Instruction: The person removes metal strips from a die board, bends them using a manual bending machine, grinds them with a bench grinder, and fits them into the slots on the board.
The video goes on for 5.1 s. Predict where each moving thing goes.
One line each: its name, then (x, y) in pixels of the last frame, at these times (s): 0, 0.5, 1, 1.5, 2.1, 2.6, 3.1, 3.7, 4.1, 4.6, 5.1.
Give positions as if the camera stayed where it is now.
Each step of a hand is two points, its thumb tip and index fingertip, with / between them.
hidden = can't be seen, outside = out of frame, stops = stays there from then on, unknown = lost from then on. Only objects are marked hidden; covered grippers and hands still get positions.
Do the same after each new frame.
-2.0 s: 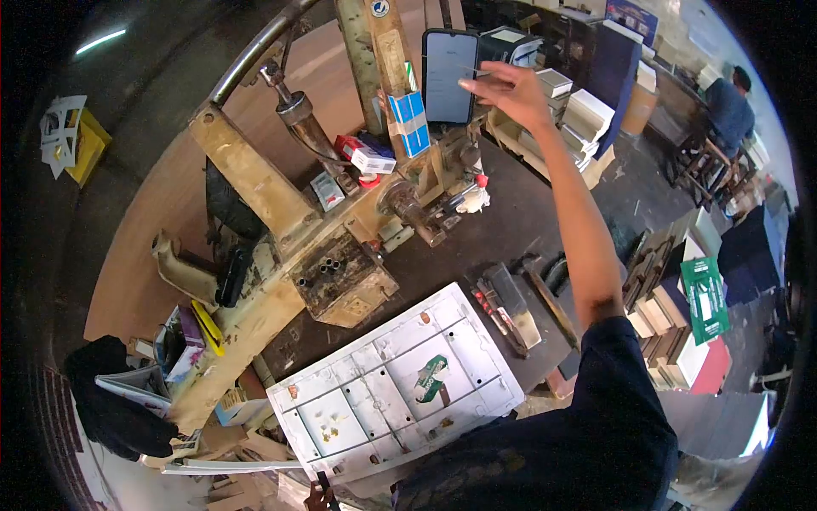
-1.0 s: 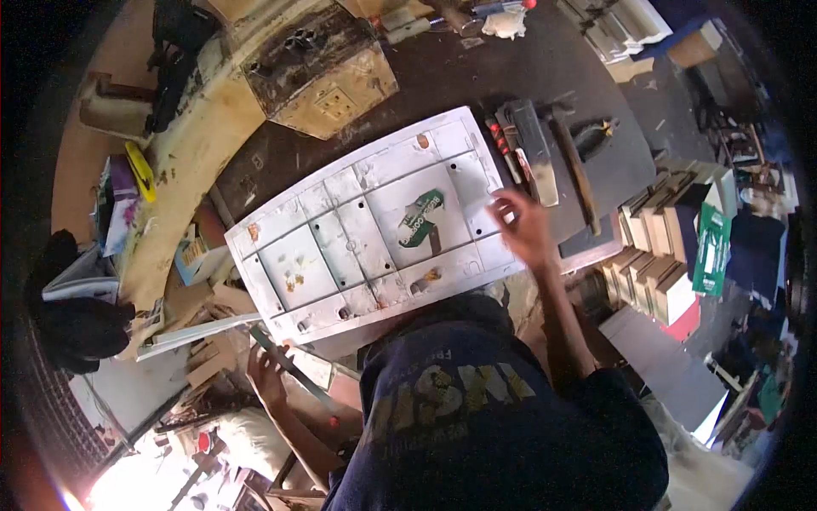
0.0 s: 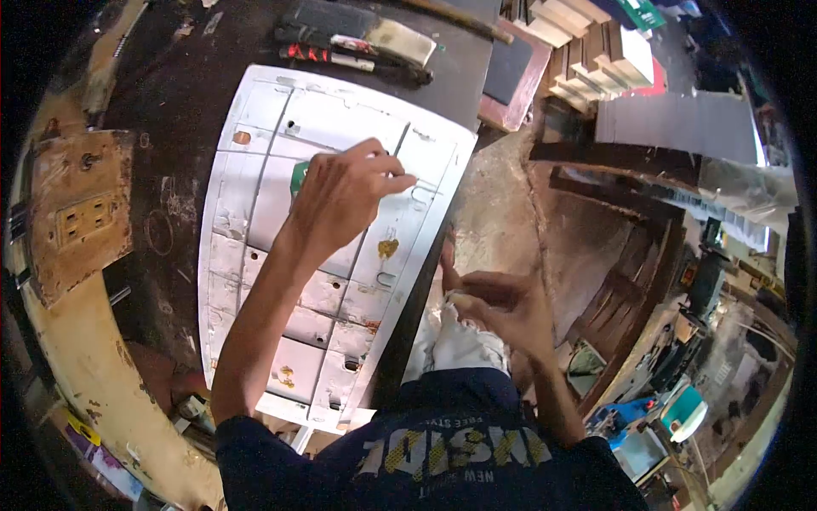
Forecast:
long dark metal strip: (248, 236) (294, 156) (298, 154) (305, 152) (308, 154) (315, 179) (676, 405) (666, 454) (694, 426) (660, 420) (663, 413)
short bent metal piece: (452, 295) (490, 263) (484, 232) (451, 184) (429, 186) (398, 281) hidden hidden hidden hidden hidden
left hand: (381, 181)/(409, 178) (380, 180)/(404, 176) (378, 180)/(405, 174) (379, 180)/(405, 175) (382, 178)/(405, 177) (389, 203)/(417, 196) (642, 421)/(665, 423) (655, 463)/(657, 463) (670, 447)/(669, 449) (655, 425)/(654, 430) (654, 416)/(650, 426)
right hand: (462, 294)/(464, 282) (489, 276)/(489, 270) (487, 240)/(490, 227) (464, 195)/(458, 181) (441, 186)/(436, 177) (411, 282)/(396, 263) (672, 434)/(650, 418) (637, 475)/(636, 472) (605, 465)/(600, 470) (595, 447)/(582, 444) (608, 457)/(593, 460)

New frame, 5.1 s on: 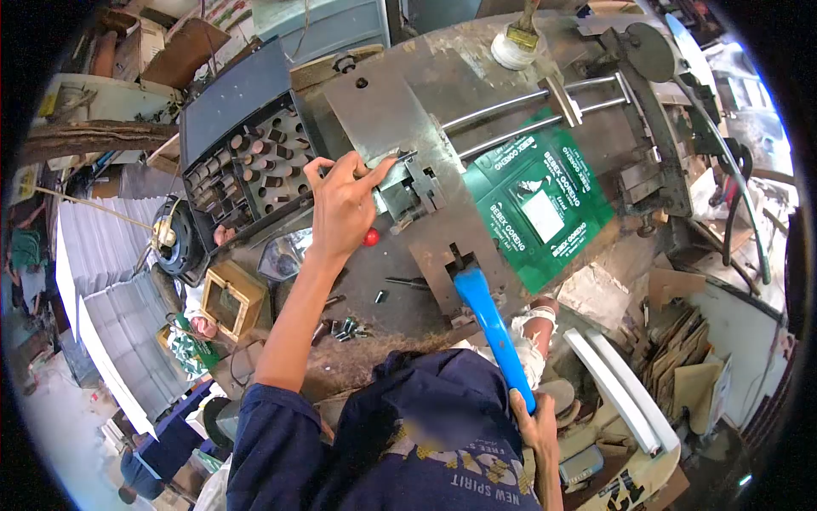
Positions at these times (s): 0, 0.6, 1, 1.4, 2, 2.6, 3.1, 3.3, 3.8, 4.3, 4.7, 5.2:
long dark metal strip: (334, 176) (325, 176) (327, 175) (330, 169) (334, 164) (355, 161) stops
left hand: (367, 186)/(394, 162) (358, 187)/(391, 162) (366, 183)/(395, 160) (368, 181)/(395, 159) (369, 176)/(394, 158) (360, 171)/(393, 153) (366, 175)/(399, 163) (371, 175)/(394, 158) (379, 174)/(388, 163) (379, 172)/(391, 163) (383, 168)/(394, 158) (374, 163)/(389, 154)
right hand: (513, 390)/(521, 408) (507, 388)/(516, 396) (507, 381)/(515, 394) (510, 389)/(517, 393) (508, 389)/(518, 383) (503, 395)/(513, 382) (506, 390)/(517, 384) (504, 387)/(513, 378) (504, 394)/(514, 389) (502, 396)/(513, 389) (505, 389)/(515, 377) (507, 385)/(515, 376)

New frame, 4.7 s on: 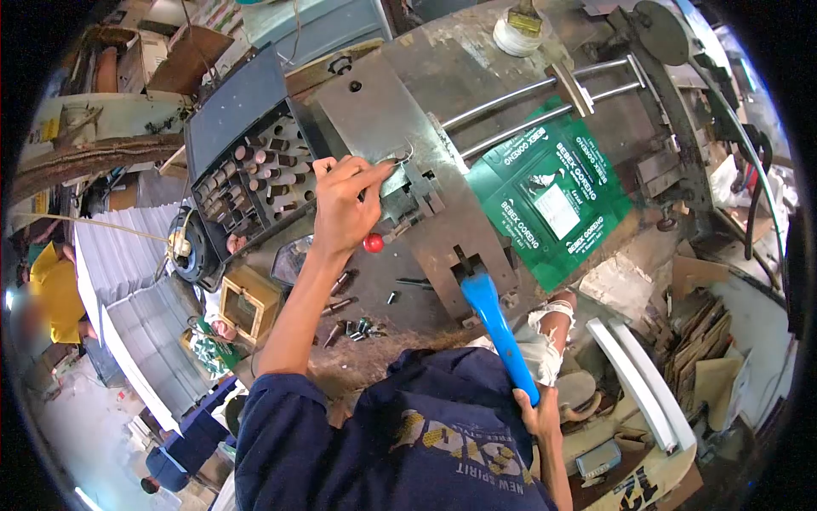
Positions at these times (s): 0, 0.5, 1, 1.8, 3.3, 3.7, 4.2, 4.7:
long dark metal strip: (357, 175) (354, 173) (359, 169) (353, 136) (428, 82) (425, 81) (392, 88) (329, 105)
left hand: (381, 175)/(390, 165) (371, 171)/(385, 161) (370, 172)/(386, 163) (352, 150)/(385, 143) (396, 138)/(390, 132) (394, 141)/(388, 137) (379, 144)/(388, 139) (353, 148)/(378, 148)
right hand: (515, 392)/(527, 378) (516, 389)/(526, 378) (512, 391)/(524, 379) (514, 394)/(529, 381) (513, 394)/(523, 387) (513, 393)/(524, 382) (514, 393)/(528, 394) (514, 390)/(525, 382)

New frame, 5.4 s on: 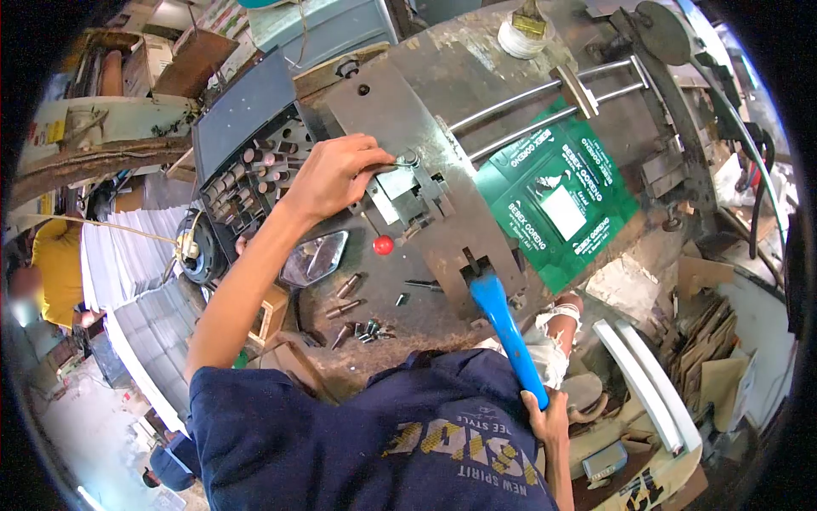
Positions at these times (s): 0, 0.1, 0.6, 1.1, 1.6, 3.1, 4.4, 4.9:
long dark metal strip: (345, 162) (344, 160) (356, 168) (366, 172) (340, 125) (492, 505) (490, 505) outside
white die board: hidden hidden hidden hidden hidden (497, 471) (497, 471) (500, 491)
left hand: (369, 172)/(388, 161) (374, 169)/(391, 157) (379, 175)/(403, 145) (389, 177)/(402, 150) (363, 154)/(407, 139) (504, 509)/(501, 506) (499, 510)/(502, 506) outside
right hand: (519, 395)/(532, 384) (519, 396)/(534, 382) (520, 398)/(533, 386) (524, 390)/(536, 379) (524, 392)/(535, 379) outside outside outside

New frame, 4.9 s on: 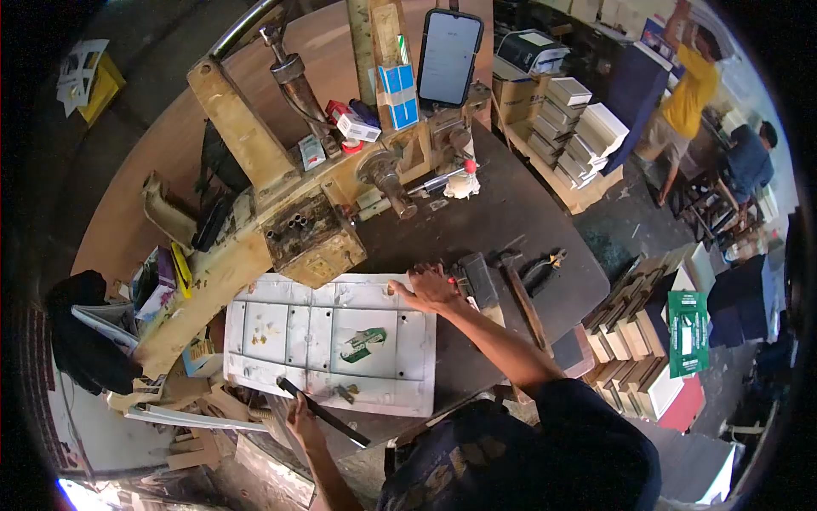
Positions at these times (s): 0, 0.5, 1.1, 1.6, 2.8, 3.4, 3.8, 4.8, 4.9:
long dark metal strip: (324, 413) (327, 444) (351, 455) (347, 458) (348, 461) (340, 510) outside hidden outside
white die board: (329, 342) (338, 355) (326, 382) (326, 382) (326, 382) (326, 382) (326, 382) hidden hidden
left hand: (297, 398)/(304, 407) (314, 423)/(315, 429) (367, 446)/(359, 433) (370, 446)/(360, 431) (364, 447)/(361, 432) (351, 499)/(338, 486) outside unknown
right hand: (392, 283)/(414, 276) (436, 330)/(431, 319) (400, 397)/(389, 392) (378, 423)/(363, 420) (376, 423)/(366, 422) (358, 470)/(337, 469) outside outside outside

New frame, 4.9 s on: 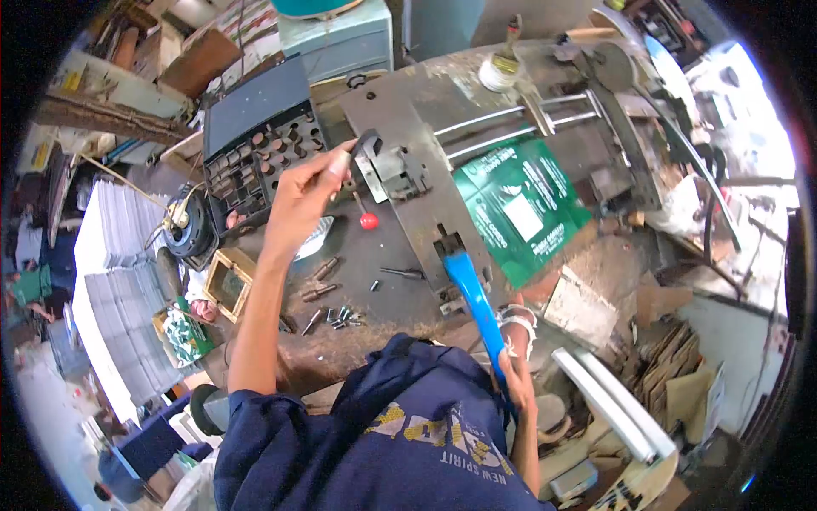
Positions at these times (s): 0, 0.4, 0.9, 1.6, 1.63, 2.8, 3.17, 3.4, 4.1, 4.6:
long dark metal strip: (325, 176) (354, 159) (362, 160) (358, 148) (357, 148) (399, 115) (427, 94) (427, 94) (364, 120) (357, 133)
left hand: (348, 173)/(357, 151) (379, 162)/(390, 150) (384, 162)/(397, 134) (371, 150)/(396, 134) (372, 151)/(397, 134) (382, 129)/(411, 134) (407, 133)/(415, 137) (411, 132)/(416, 135) (372, 137)/(392, 135) (375, 139)/(384, 131)
right hand: (499, 354)/(495, 371) (504, 361)/(517, 382) (502, 366)/(511, 364) (499, 368)/(506, 370) (499, 369)/(506, 370) (502, 362)/(509, 367) (503, 360)/(508, 355) (500, 360)/(506, 357) (500, 361)/(508, 363) (501, 357)/(506, 374)

